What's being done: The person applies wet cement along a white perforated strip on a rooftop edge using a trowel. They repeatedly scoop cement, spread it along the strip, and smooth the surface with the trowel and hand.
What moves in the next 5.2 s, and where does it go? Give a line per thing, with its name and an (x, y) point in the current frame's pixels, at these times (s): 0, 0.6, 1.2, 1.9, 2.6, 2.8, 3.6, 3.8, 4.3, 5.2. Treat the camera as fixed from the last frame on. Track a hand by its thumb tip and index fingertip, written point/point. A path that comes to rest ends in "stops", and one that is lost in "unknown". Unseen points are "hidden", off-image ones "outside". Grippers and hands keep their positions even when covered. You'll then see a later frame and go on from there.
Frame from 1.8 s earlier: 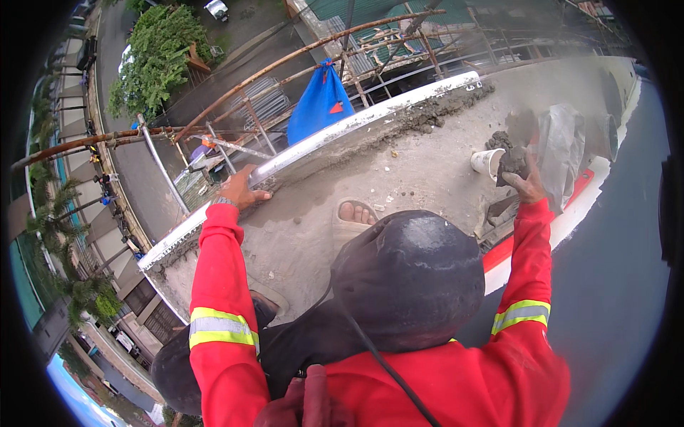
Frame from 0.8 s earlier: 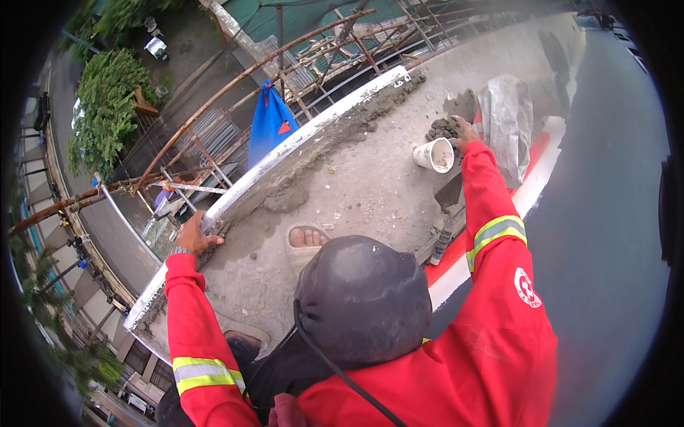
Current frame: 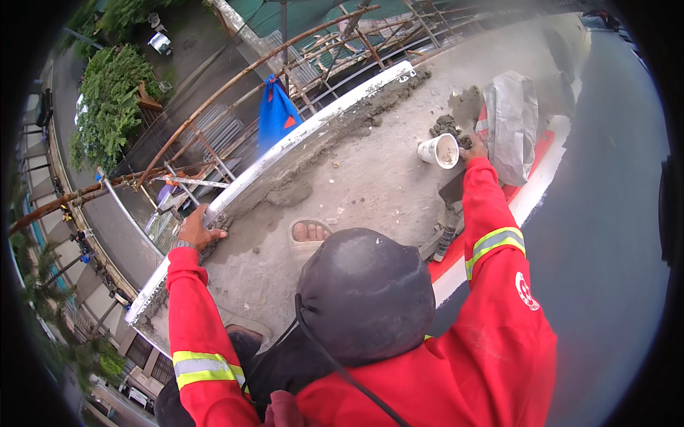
white plastic cup: (439, 152) (439, 152) (437, 147) (351, 188) (315, 199) (313, 200) (321, 195) (323, 195) (437, 156) (446, 160)
right hand: (457, 151)/(463, 138) (319, 188)/(318, 171) (437, 159)/(443, 152) (376, 205)/(365, 198) (331, 214)/(328, 206) (330, 213)/(326, 206) (331, 206)/(327, 197) (336, 205)/(328, 198) (434, 169)/(437, 162) (475, 213)/(483, 217)

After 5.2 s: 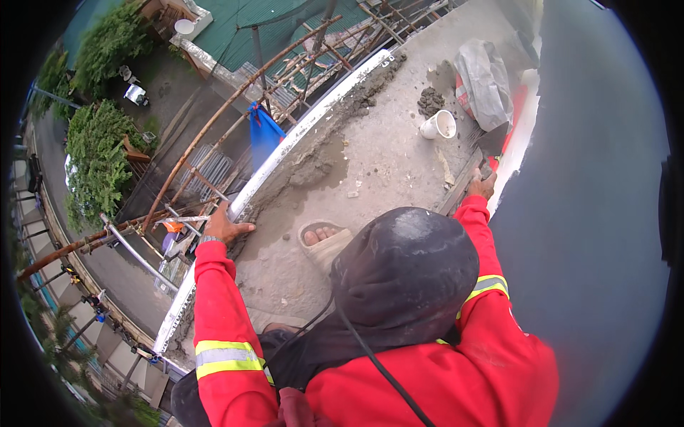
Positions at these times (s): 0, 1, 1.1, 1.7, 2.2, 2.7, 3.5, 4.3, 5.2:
pointed metal trowel: hidden (363, 173) (375, 173) (349, 188) (363, 198) (363, 185) (337, 208) (347, 201) (384, 147)
right hand: (477, 169)/(485, 172) (391, 182)/(390, 173) (402, 178)/(397, 168) (370, 195)/(382, 185) (391, 192)/(392, 206) (382, 205)/(381, 196) (356, 200)/(358, 208) (364, 201)/(363, 202) (396, 182)/(395, 167)

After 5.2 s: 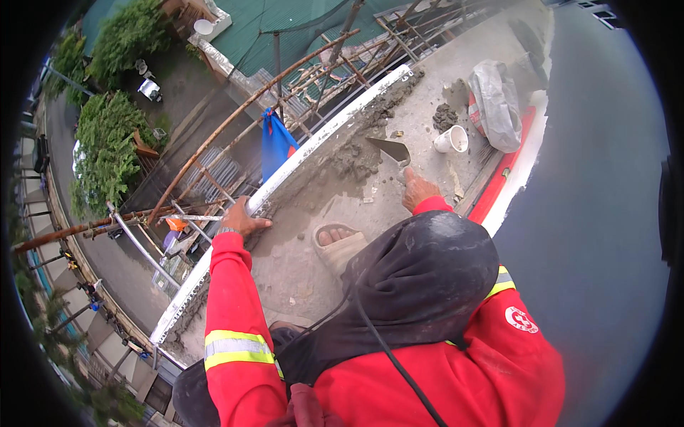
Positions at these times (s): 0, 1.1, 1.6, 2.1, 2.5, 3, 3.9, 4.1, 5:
pointed metal trowel: (400, 157) (376, 187) (381, 180) (371, 200) (372, 191) (381, 181) (387, 189) (381, 175) (392, 192)
right hand: (409, 191)/(409, 177) (389, 196)/(395, 200) (393, 193)/(403, 193) (395, 189)/(389, 207) (399, 178)/(394, 198) (403, 177)/(411, 179) (406, 200)/(404, 191) (400, 190)/(404, 187) (411, 190)/(418, 182)

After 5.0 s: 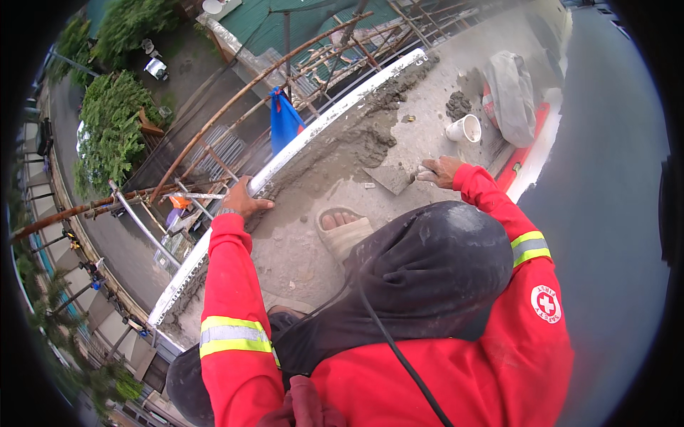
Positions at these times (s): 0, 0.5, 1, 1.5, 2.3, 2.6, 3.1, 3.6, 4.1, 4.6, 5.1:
pointed metal trowel: (400, 178) (395, 163) (387, 174) (418, 136) (408, 128) (396, 138) (384, 146) (420, 144) (402, 168) (381, 165) (399, 161)
right hand: (420, 177)/(427, 169) (413, 167)/(418, 178) (411, 184)/(414, 180) (433, 162)/(436, 151) (430, 162)/(422, 149) (424, 166)/(414, 152) (417, 158)/(403, 147) (434, 176)/(437, 162) (417, 198)/(422, 185) (407, 187)/(412, 175) (419, 187)/(422, 175)

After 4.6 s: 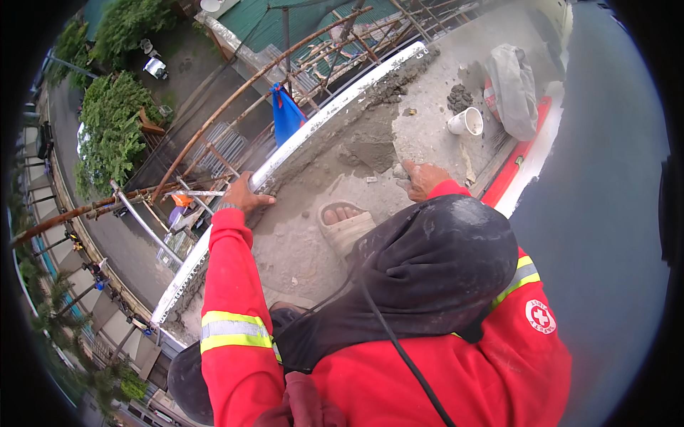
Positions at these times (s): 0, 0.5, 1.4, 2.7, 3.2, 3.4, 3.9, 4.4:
pointed metal trowel: (383, 159) (401, 154) (348, 199) (399, 159) (405, 162) (404, 165) (358, 155) (224, 262)
left hand: (271, 203)/(250, 176) (272, 203)/(251, 176) (273, 209)/(251, 182) (269, 211)/(244, 182) (267, 191)/(246, 186) (242, 180)/(226, 184) (155, 282)/(141, 274) (205, 253)/(189, 249)
right hand: (409, 181)/(413, 169) (422, 180)/(424, 168) (391, 187)/(382, 196) (420, 171)/(423, 164) (432, 178)/(429, 165) (432, 182)/(430, 171) (387, 159)/(375, 143) (237, 263)/(235, 244)

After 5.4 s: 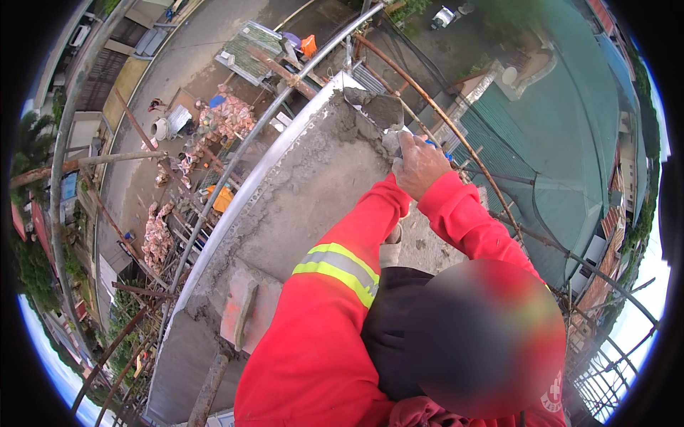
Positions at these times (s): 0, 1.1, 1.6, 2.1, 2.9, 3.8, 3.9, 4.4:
right hand: (401, 164)/(404, 147) (403, 174)/(404, 141) (402, 170)/(402, 139) (397, 176)/(396, 141) (404, 177)/(404, 145) (404, 173)/(409, 142) (407, 174)/(411, 143) (411, 180)/(416, 150)

